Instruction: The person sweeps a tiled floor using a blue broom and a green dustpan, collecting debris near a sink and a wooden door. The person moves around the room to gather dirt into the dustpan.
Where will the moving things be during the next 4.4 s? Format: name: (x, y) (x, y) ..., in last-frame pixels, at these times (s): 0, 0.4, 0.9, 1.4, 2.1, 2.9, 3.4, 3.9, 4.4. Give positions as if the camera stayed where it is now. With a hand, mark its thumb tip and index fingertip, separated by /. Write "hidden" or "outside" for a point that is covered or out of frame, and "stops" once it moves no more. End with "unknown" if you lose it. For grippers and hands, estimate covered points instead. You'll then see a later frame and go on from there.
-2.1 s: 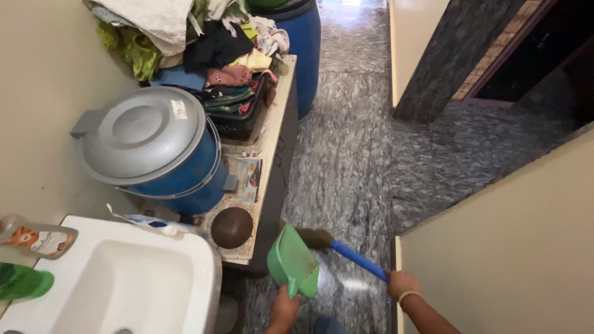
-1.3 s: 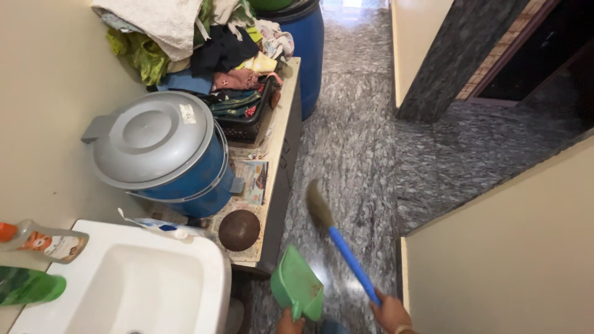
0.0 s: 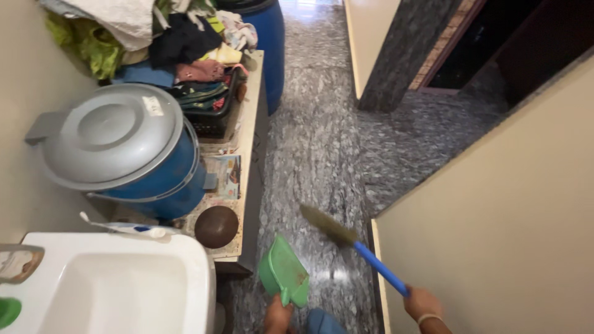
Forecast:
green plastic dustpan: (284, 270) (289, 272) (285, 261) (286, 238) (315, 202) (305, 174) (318, 146) (331, 139) (327, 143)
grass broom with blue handle: (362, 250) (371, 260) (352, 228) (367, 221) (380, 168) (365, 146) (383, 138) (371, 112) (394, 109)
left hand: (294, 301)/(282, 290) (299, 301)/(287, 284) (291, 289)/(281, 274) (296, 263)/(284, 247) (324, 229)/(311, 215) (312, 194)/(303, 183) (322, 165)/(312, 157) (334, 156)/(327, 153) (335, 156)/(323, 154)
right hand: (405, 291)/(404, 287) (367, 309)/(371, 305) (368, 272)/(371, 277) (365, 249)/(370, 253) (381, 202)/(383, 207) (380, 186)/(389, 178) (368, 155)/(373, 156) (382, 147)/(387, 141) (389, 133)/(390, 133)

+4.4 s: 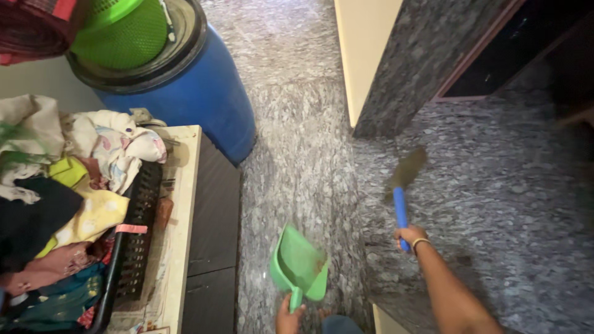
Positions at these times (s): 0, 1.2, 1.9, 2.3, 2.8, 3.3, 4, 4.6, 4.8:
green plastic dustpan: (300, 265) (251, 296) (217, 320) (221, 315) (236, 319) outside outside outside outside
grass broom with blue handle: (399, 195) outside outside (288, 314) (306, 308) outside (296, 248) (290, 200) (278, 232)
left hand: (309, 297)/(295, 282) outside/(257, 325) outside outside outside outside outside outside outside
right hand: (392, 236)/(393, 235) outside outside outside/(337, 330) (383, 330)/(369, 314) (347, 329)/(350, 325) (344, 236)/(350, 232) (330, 237)/(336, 238) (327, 273)/(325, 254)

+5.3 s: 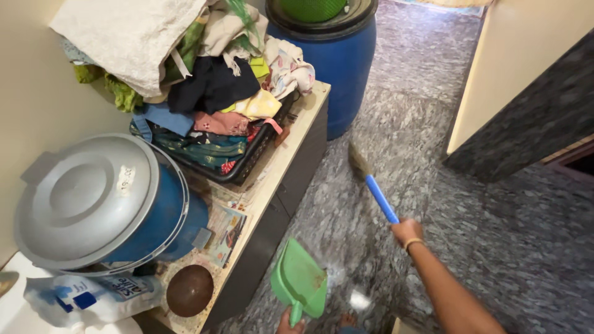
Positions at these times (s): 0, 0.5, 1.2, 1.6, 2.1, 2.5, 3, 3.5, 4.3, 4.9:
green plastic dustpan: (299, 279) (303, 264) (291, 269) (286, 275) (300, 266) (309, 262) (330, 240) (334, 234) (332, 185) (337, 163)
grass broom with blue handle: (374, 186) (358, 262) (346, 278) (388, 233) (399, 266) (419, 219) (362, 226) (375, 181) (379, 156) (377, 196)
left hand: (311, 304)/(298, 283) (309, 298)/(297, 282) (299, 301)/(286, 289) (296, 303)/(285, 290) (309, 298)/(304, 285) (318, 292)/(307, 279) (336, 274)/(325, 261) (339, 268)/(328, 254) (331, 211)/(322, 197) (336, 182)/(331, 173)
right hand: (387, 224)/(395, 223) (404, 315)/(405, 304) (424, 313)/(419, 297) (450, 265)/(453, 263) (483, 292)/(481, 281) (483, 248)/(484, 249) (414, 258)/(416, 253) (390, 224)/(399, 225) (395, 192)/(398, 209) (353, 206)/(355, 216)

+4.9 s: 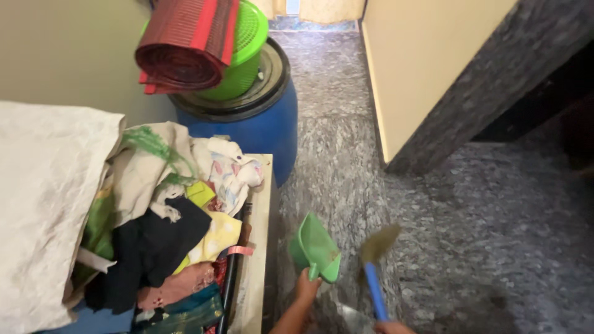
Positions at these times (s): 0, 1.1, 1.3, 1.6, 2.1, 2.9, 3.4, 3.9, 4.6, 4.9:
green plastic dustpan: (316, 248) (331, 234) (334, 229) (344, 218) (342, 222) (333, 214) (313, 224) (311, 223) (331, 204) (348, 191)
grass broom with blue handle: (370, 270) (432, 269) (396, 233) (389, 203) (446, 208) (370, 190) (351, 205) (367, 222) (395, 191) (396, 174)
left hand: (324, 272)/(313, 260) (338, 260)/(324, 247) (340, 254)/(327, 244) (348, 245)/(336, 235) (346, 248)/(334, 236) (342, 242)/(327, 230) (323, 251)/(309, 239) (324, 246)/(309, 237) (342, 228)/(328, 219) (359, 215)/(344, 207)
right hand: (352, 292)/(359, 302) (428, 301)/(432, 305) (381, 277)/(384, 280) (407, 258)/(411, 260) (437, 243)/(439, 244) (406, 247)/(404, 231) (402, 236)/(395, 228) (431, 250)/(419, 237) (460, 222)/(449, 210) (441, 198)/(437, 197)

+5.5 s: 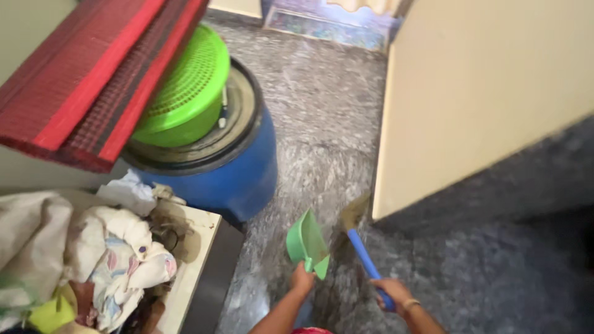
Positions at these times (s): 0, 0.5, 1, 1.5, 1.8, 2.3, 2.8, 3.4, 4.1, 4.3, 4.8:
green plastic dustpan: (307, 244) (278, 250) (316, 284) (319, 296) (319, 290) (319, 286) (324, 273) (325, 273) (325, 263) (323, 247) (320, 225)
grass broom with blue handle: (355, 241) (354, 225) (326, 233) (356, 225) (330, 238) (354, 233) (342, 233) (354, 198) (368, 226) (383, 238) (369, 171)
left hand: (318, 269)/(306, 258) (293, 261)/(283, 254) (340, 298)/(320, 297) (346, 308)/(323, 306) (346, 304)/(323, 304) (347, 303)/(325, 303) (351, 297)/(332, 294) (353, 294)/(334, 292) (349, 280)/(331, 278) (345, 269)/(327, 266) (339, 246)/(320, 238)
right hand: (368, 276)/(373, 285) (433, 249)/(433, 247) (388, 247)/(377, 242) (443, 231)/(425, 218) (395, 249)/(383, 237) (433, 254)/(421, 237) (400, 242)/(392, 232) (405, 207)/(397, 198) (434, 247)/(426, 231) (447, 252)/(436, 238) (406, 207)/(407, 197)

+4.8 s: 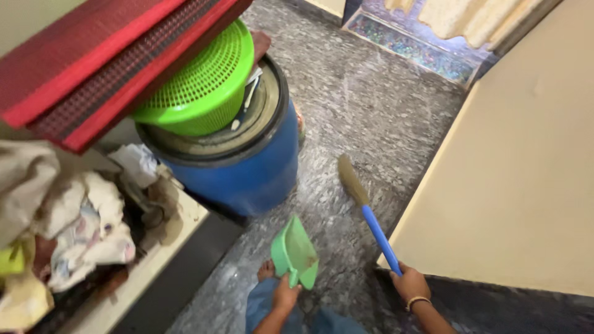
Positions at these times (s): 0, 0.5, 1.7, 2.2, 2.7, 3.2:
green plastic dustpan: (295, 253) (288, 220) (303, 206) (303, 207) (310, 209) (306, 206)
grass broom with blue handle: (369, 218) (337, 190) (380, 196) (348, 214) (377, 204) (351, 201)
left hand: (304, 282)/(290, 266) (289, 246)/(282, 230) (301, 230)/(297, 219) (296, 233)/(294, 218) stops
right hand: (391, 273)/(398, 262) (364, 228)/(367, 222) (376, 251)/(378, 250) (320, 247)/(319, 249) (356, 256)/(360, 255) (327, 239)/(330, 237)

